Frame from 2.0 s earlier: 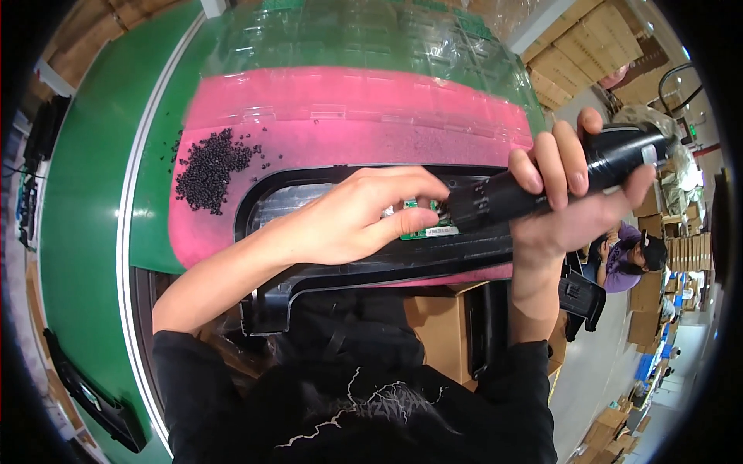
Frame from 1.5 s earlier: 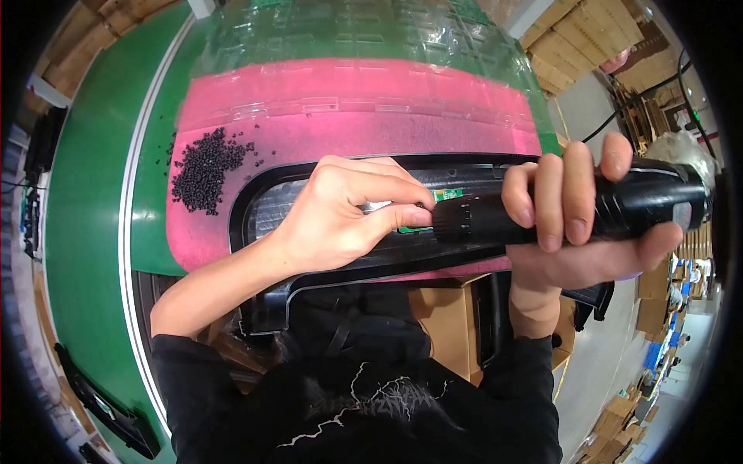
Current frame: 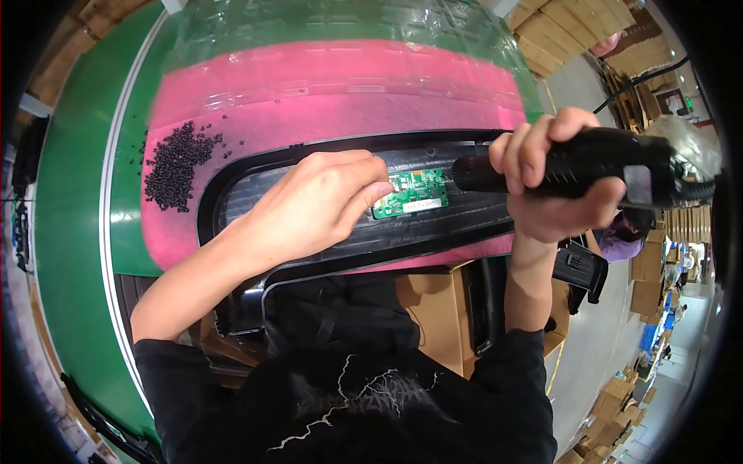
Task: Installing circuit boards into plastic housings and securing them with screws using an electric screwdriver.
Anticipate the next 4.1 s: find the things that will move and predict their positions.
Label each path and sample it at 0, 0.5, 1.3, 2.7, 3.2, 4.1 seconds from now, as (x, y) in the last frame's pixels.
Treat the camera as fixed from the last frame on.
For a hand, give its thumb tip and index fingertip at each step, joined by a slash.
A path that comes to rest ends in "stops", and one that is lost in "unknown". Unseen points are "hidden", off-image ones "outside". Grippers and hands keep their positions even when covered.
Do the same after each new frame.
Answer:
black electric screwdriver: (569, 168) (552, 142) (562, 198) (512, 116) (559, 192) (532, 183)
left hand: (382, 194)/(378, 186) (376, 208)/(376, 199) (387, 192)/(390, 185) (361, 178)/(352, 174) (384, 193)/(386, 179) (375, 178)/(370, 166)
right hand: (635, 208)/(558, 125) (595, 143)/(520, 105) (674, 280)/(620, 163) (490, 125)/(410, 98) (660, 287)/(579, 147) (547, 239)/(436, 151)

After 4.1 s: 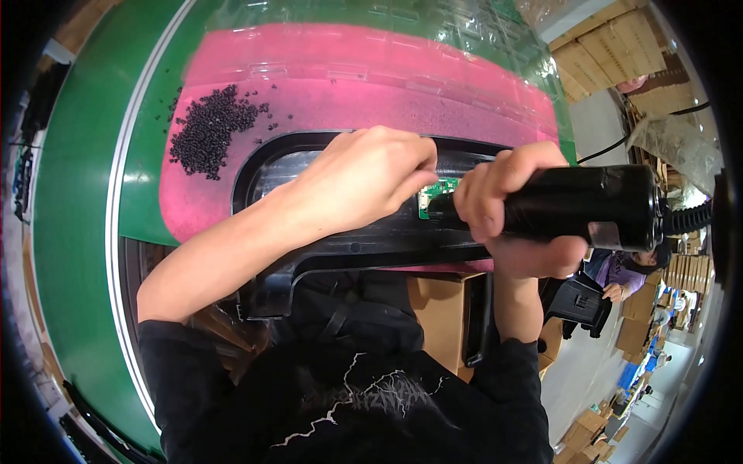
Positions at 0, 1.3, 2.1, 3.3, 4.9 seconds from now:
black electric screwdriver: (551, 206) (592, 193) (541, 127) (520, 118) (520, 118)
black plastic housing: (401, 215) (401, 215) (413, 219) hidden (61, 338)
green circuit board: (439, 196) (439, 196) (462, 218) hidden (49, 324)
black plastic housing: hidden hidden hidden (533, 327) (402, 225)
left hand: (426, 178)/(422, 166) (225, 185)/(218, 185) (256, 314)/(298, 274) (49, 280)/(54, 265) (225, 219)/(221, 173)
right hand: (604, 265)/(509, 167) (612, 217)/(562, 170) (596, 150)/(581, 136) (503, 339)/(501, 345) (537, 23)/(534, 13)

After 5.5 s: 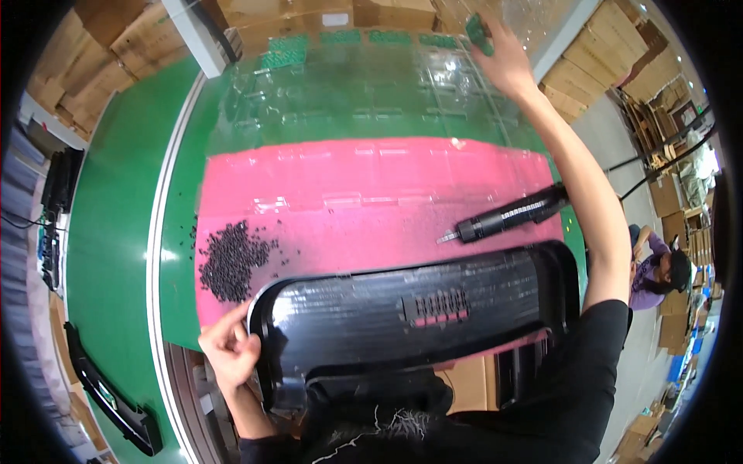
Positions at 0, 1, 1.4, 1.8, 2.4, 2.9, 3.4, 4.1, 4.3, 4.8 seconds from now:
black electric screwdriver: (513, 215) (513, 215) (513, 215) (513, 215) (502, 188) (498, 166) (508, 269) (507, 280) (506, 289) (529, 243)
black plastic housing: (412, 319) (400, 287) stops
green circuit board: (478, 34) (431, 302) (429, 295) (424, 295) (416, 277) (416, 277) (416, 277) (416, 277) (416, 277) (424, 272)
small bunch of black screws: hidden hidden hidden hidden hidden (257, 223) (396, 264) (412, 267) (412, 275) hidden
left hand: (253, 334)/(244, 302) (393, 321)/(396, 280) (389, 317)/(396, 280) (388, 320)/(392, 279) (258, 251)/(264, 220) (257, 225)/(258, 215) (375, 253)/(383, 246) (406, 270)/(409, 256) (394, 261)/(394, 252) (394, 277)/(394, 268)
right hand: (478, 50)/(479, 14) (466, 320)/(469, 279) (465, 310)/(465, 271) (462, 309)/(462, 267) (560, 170)/(553, 163) (529, 133)/(504, 124) (632, 266)/(578, 203) (626, 331)/(590, 250) (621, 332)/(573, 253) (580, 240)/(525, 208)

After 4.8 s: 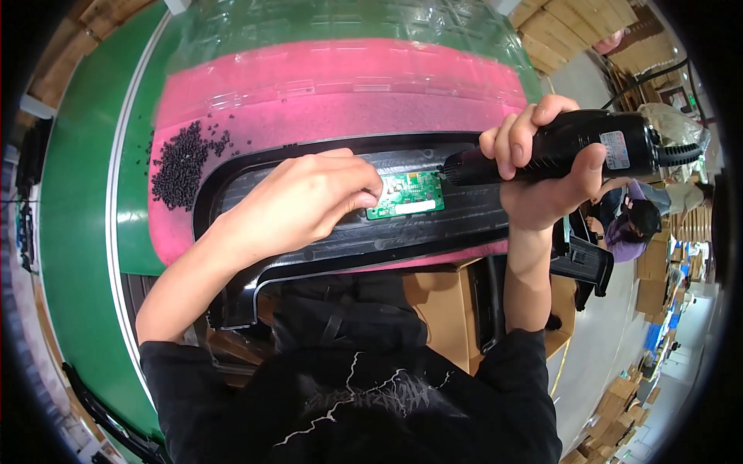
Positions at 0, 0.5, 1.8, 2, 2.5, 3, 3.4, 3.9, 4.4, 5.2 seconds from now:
black electric screwdriver: (551, 151) (544, 137) (527, 170) (509, 144) (487, 113) (549, 197) (531, 196) (526, 196) (521, 196) (549, 221)
left hand: (367, 202)/(365, 190) (360, 210)/(361, 202) (363, 173)/(359, 161) (357, 148)/(341, 145) (347, 172)/(340, 163) (371, 204)/(368, 187) (368, 186)/(359, 174) (374, 207)/(371, 189) (363, 166)/(349, 164) (366, 207)/(365, 190)
right hand: (613, 154)/(538, 111) (598, 133)/(515, 100) (649, 261)/(527, 117) (583, 157)/(452, 100) (441, 127)/(389, 98) (698, 266)/(620, 154) (639, 282)/(541, 165) unknown

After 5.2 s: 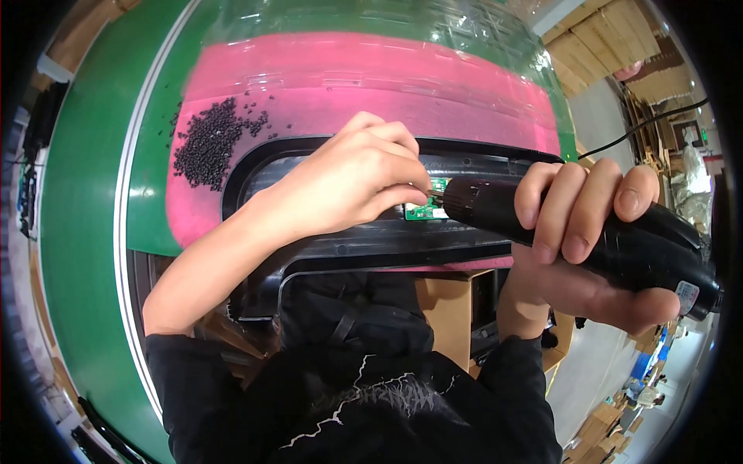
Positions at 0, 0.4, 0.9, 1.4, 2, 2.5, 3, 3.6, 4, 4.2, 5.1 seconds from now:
black electric screwdriver: (578, 232) (596, 226) (588, 192) (529, 144) (516, 106) stops
black plastic housing: (395, 218) (395, 218) (395, 218) (395, 218) (361, 111) hidden hidden hidden hidden hidden hidden
green circuit board: (432, 201) (432, 201) (432, 201) (432, 201) (307, 123) hidden hidden hidden hidden hidden hidden
black plastic housing: (590, 287) (590, 287) (590, 287) (590, 287) (590, 287) (569, 275) (570, 287) (563, 293) (569, 299) (571, 295) (562, 307)
left hand: (412, 205)/(413, 188) (417, 227)/(434, 158) (383, 131)/(380, 112) (191, 189)/(188, 209) (127, 305)/(130, 292) (70, 307)/(75, 294) (62, 279)/(68, 257) (90, 172)/(105, 138) (522, 320)/(532, 305) (534, 291)/(545, 271) (565, 258)/(573, 238)
right hand: (668, 346)/(633, 194) (660, 295)/(604, 183) (608, 209)/(558, 165) (601, 117)/(570, 116) (640, 226)/(646, 226) (539, 284)/(543, 301) (540, 297)/(539, 291) (537, 309)/(536, 309) (545, 325)/(543, 321) (547, 328)/(547, 323) (541, 343)/(547, 339)

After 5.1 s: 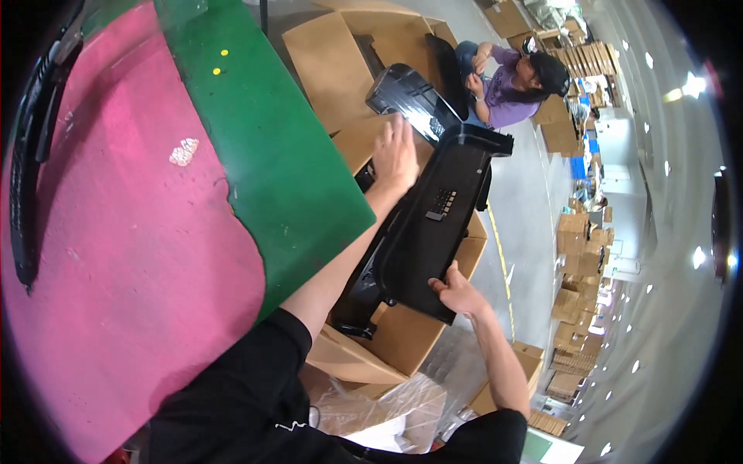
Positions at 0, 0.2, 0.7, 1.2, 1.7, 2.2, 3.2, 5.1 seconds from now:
black plastic housing: (439, 215) (438, 217) (432, 251) (480, 313) (163, 376) (92, 389) (125, 316) hidden
black plastic housing: (416, 104) (416, 106) (431, 149) (449, 194) stops
left hand: (408, 152)/(405, 122) (382, 140)/(389, 115) (390, 220)/(392, 191) (410, 366)/(403, 303) (100, 456)/(66, 420) unknown
right hand: (431, 280)/(442, 262) (430, 282)/(443, 267) (422, 309)/(427, 290) (430, 363)/(435, 345) (292, 388)/(272, 373) unknown

